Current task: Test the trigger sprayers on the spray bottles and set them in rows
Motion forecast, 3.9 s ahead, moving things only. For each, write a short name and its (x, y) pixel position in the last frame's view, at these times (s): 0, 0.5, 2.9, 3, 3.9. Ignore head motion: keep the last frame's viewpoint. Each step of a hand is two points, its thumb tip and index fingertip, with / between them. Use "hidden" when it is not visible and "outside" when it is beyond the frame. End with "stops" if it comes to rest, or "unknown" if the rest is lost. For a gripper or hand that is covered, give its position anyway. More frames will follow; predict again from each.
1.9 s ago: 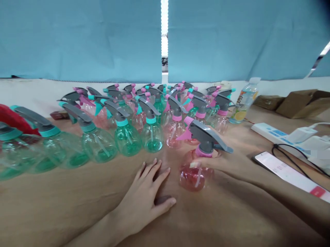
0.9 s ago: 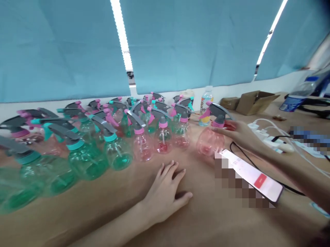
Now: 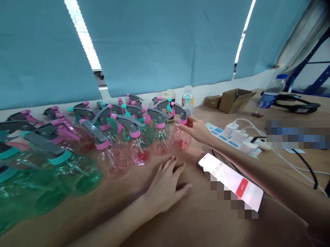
right hand: (178, 125)/(179, 122) (189, 144)/(194, 131) unknown

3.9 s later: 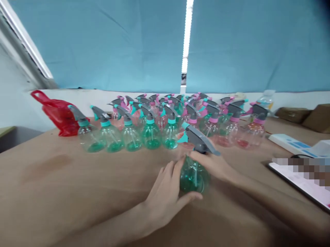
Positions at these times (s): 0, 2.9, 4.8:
green spray bottle: (194, 173) (209, 158) hidden
left hand: (202, 196)/(186, 158) (194, 181)/(194, 162) (194, 180)/(194, 161)
right hand: (191, 155)/(188, 146) (199, 145)/(190, 140) unknown

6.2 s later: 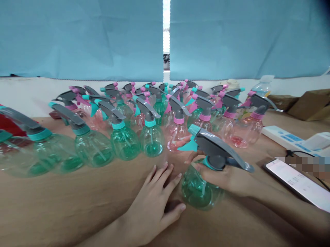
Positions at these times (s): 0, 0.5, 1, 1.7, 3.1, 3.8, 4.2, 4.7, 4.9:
right hand: (193, 162)/(191, 169) (199, 166)/(190, 168) unknown

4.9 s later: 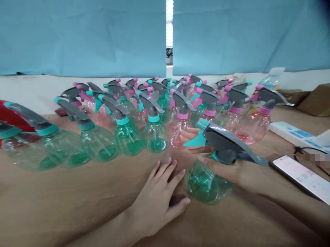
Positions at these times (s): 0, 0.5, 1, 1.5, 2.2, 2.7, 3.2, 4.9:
green spray bottle: (210, 178) (209, 178) (210, 178) (212, 178) (191, 190) outside outside outside
green spray bottle: (27, 150) (27, 150) (27, 150) (27, 150) (27, 150) (27, 150) (27, 150) (22, 169)
left hand: (189, 202)/(186, 173) (189, 203)/(186, 174) (189, 201)/(186, 173) (188, 200)/(185, 174) (185, 213)/(179, 174) outside/(86, 218) outside outside

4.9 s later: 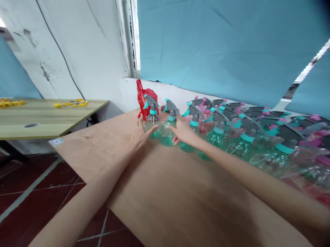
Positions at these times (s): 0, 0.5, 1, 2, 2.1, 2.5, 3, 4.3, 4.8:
green spray bottle: (169, 132) (168, 148) (242, 210) outside outside outside outside outside outside
left hand: (156, 126)/(144, 113) (170, 162)/(160, 139) outside/(238, 184) outside/(291, 190) outside/(291, 190) outside/(282, 191) (307, 244)/(282, 194) (304, 238)/(281, 193) (307, 237)/(284, 194)
right hand: (166, 128)/(167, 126) (168, 149)/(171, 136) (250, 201)/(238, 161) outside outside outside outside outside outside

